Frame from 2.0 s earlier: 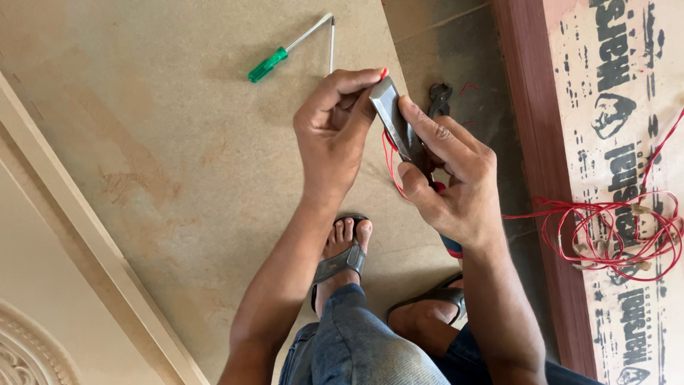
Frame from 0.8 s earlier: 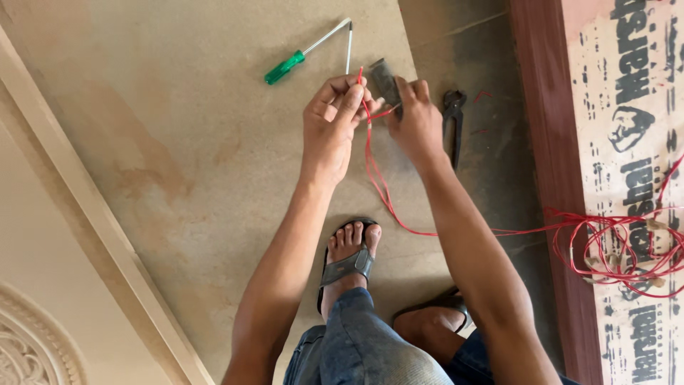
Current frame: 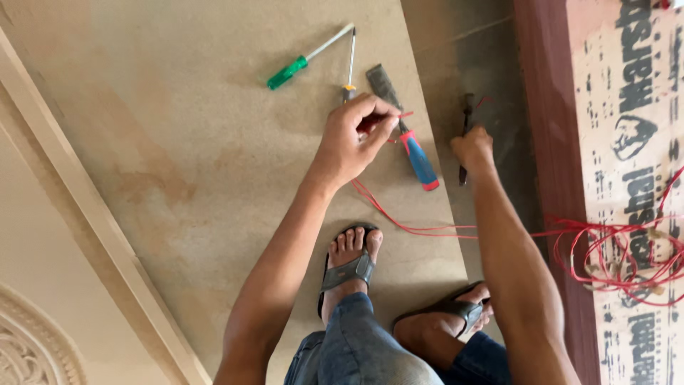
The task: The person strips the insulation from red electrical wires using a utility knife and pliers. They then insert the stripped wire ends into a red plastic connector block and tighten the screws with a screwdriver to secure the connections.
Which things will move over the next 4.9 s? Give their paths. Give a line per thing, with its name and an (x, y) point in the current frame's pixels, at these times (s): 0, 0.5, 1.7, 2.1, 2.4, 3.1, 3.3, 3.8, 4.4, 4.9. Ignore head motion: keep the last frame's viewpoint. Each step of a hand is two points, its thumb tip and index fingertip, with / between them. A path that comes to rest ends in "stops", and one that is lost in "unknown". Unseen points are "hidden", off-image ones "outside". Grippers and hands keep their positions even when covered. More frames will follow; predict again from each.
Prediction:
black pincer pliers: (467, 128) (459, 149) (450, 153) (458, 140) (471, 126) (462, 156) stops
red electrical wire: (369, 198) (373, 196) (377, 205) (375, 195) (370, 200) (385, 198) (384, 197) (385, 189) (393, 190) (381, 194)
left hand: (393, 117)/(391, 118) (402, 133)/(398, 129) (411, 158)/(397, 139) (400, 148)/(376, 123) (392, 120)/(401, 123) (408, 145)/(410, 147) (409, 139)/(408, 143) (406, 134)/(403, 136) (416, 145)/(412, 142) (408, 135)/(407, 147)
right hand: (450, 133)/(471, 117) (477, 157)/(445, 120) (464, 149)/(453, 138) (479, 147)/(467, 132) (465, 138)/(478, 112) (423, 148)/(423, 129) (425, 142)/(429, 134) (441, 124)/(441, 112) (434, 144)/(440, 142) (420, 150)/(428, 126)

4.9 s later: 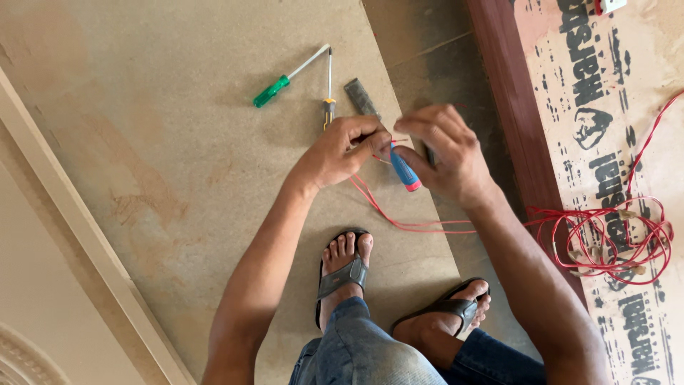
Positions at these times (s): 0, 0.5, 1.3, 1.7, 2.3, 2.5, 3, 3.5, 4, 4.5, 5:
left hand: (387, 138)/(388, 150) (391, 139)/(388, 150) (388, 131)/(388, 145) (388, 136)/(386, 155) (391, 129)/(388, 148) (393, 129)/(390, 148) (396, 120)/(390, 142) (400, 127)/(392, 138) (395, 125)/(392, 144) (399, 125)/(393, 145) (394, 124)/(393, 141)
right hand: (399, 149)/(403, 125) (416, 134)/(410, 147) (417, 132)/(408, 129) (402, 157)/(407, 145) (397, 142)/(408, 127) (402, 140)/(412, 136) (425, 124)/(423, 110) (414, 131)/(419, 136) (402, 137)/(409, 121) (412, 130)/(418, 134) (407, 136)/(414, 115)

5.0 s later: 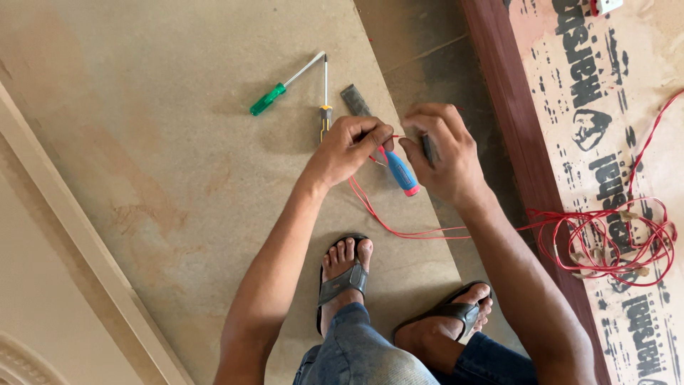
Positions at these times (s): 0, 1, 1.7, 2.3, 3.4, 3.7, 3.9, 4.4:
red electrical wire: (363, 200) (365, 206) (361, 235) (350, 210) (341, 204) stops
black and yellow screwdriver: (326, 108) (326, 108) (326, 108) (326, 108) (359, 132) (353, 139) (355, 138) (363, 132)
red plastic plug cover: (594, 7) hidden hidden (347, 95) (249, 116) (258, 108) (259, 110) (278, 106)
white plastic plug base: (609, 4) hidden hidden hidden (270, 101) (279, 95) (277, 99) (285, 107)
left hand: (391, 129)/(390, 147) (386, 131)/(386, 142) (370, 146)/(369, 139) (360, 109)/(358, 91) (280, 108)/(286, 92) (293, 108)/(287, 91) (298, 107)/(289, 94) (303, 104)/(305, 101)
right hand: (404, 142)/(410, 121) (398, 134)/(402, 141) unknown

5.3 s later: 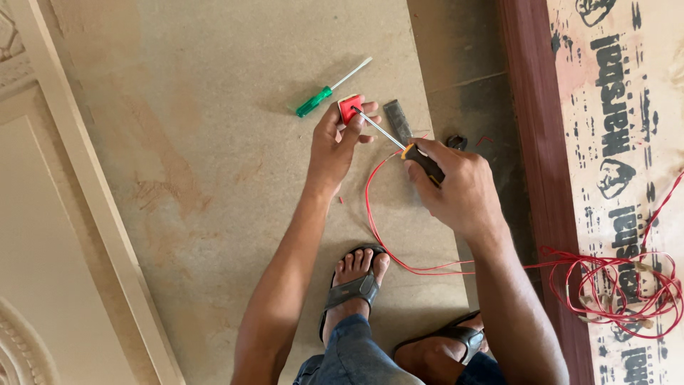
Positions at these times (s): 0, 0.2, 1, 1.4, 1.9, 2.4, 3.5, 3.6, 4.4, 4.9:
black and yellow screwdriver: (407, 151) (408, 152) (405, 161) (406, 167) (406, 162) (401, 169) (407, 181) (407, 181) (410, 175) (407, 180)
red plastic plug cover: (351, 109) (352, 109) (349, 123) (352, 126) (350, 126) (352, 118) (359, 133) stops
white plastic plug base: (343, 104) (343, 104) (344, 117) (348, 117) (345, 119) (345, 112) (354, 126) stops
left hand: (360, 115)/(363, 99) (361, 114)/(363, 98) (353, 128)/(354, 111) (355, 131)/(356, 115) (357, 131)/(356, 119) (348, 122)/(349, 112) (350, 132)/(355, 133) (350, 132)/(356, 133) (350, 131)/(356, 129) (346, 132)/(353, 134)
right hand: (409, 166)/(413, 144) (411, 166)/(414, 144) (405, 170)/(409, 156) (404, 167)/(408, 180) (403, 173)/(414, 163) (408, 169)/(394, 185) (416, 178)/(415, 180) (415, 179)/(415, 182) (410, 181)/(412, 178) (408, 187)/(403, 188)

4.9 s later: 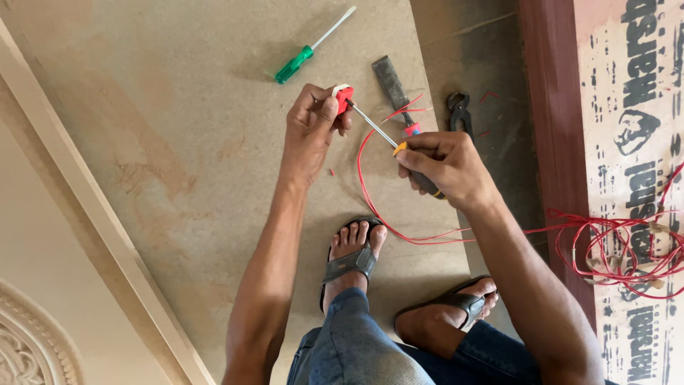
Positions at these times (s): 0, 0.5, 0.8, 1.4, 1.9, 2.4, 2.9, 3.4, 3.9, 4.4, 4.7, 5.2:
right hand: (402, 156)/(397, 156) (415, 150)/(413, 138) (405, 148)/(402, 125) (398, 150)/(405, 133) (400, 153)/(403, 156) (406, 141)/(406, 141) (399, 146)/(406, 137) (395, 154)/(407, 141) (393, 148)/(402, 140) (395, 148)/(406, 143) (395, 153)/(417, 140) (397, 153)/(410, 141)

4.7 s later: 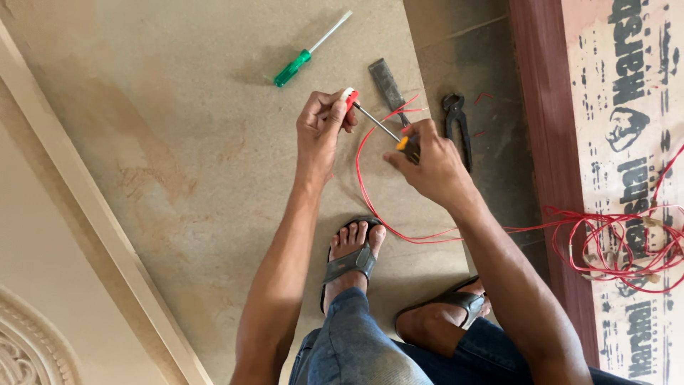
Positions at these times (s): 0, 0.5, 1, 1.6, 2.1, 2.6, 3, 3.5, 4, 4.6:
black and yellow screwdriver: (402, 142) (399, 144) (400, 142) (395, 148) (401, 147) (373, 128) (369, 125) (355, 129) stops
red plastic plug cover: (352, 99) (349, 101) (352, 101) (348, 103) (350, 105) (341, 120) (343, 125) (343, 117) (351, 114) (343, 115)
white plastic plug base: (346, 94) (345, 95) (348, 96) (343, 98) (346, 100) (335, 113) (336, 118) (337, 121) (326, 129) (318, 136)
left hand: (342, 100)/(347, 97) (340, 102)/(346, 99) (343, 102)/(349, 98) (340, 104)/(345, 100) (341, 106)/(346, 103) (338, 122)/(332, 110) (341, 124)/(330, 100) (338, 120)/(351, 110) (325, 123)/(339, 123) (320, 137)/(312, 130)
right hand: (393, 154)/(414, 140) (395, 153)/(407, 141) (397, 152)/(404, 143) (393, 160)/(408, 142) (396, 157)/(411, 134) (377, 139)/(386, 118) (373, 133)/(376, 112) (342, 123)/(347, 113) (345, 115)/(351, 111) (337, 123)/(340, 104)

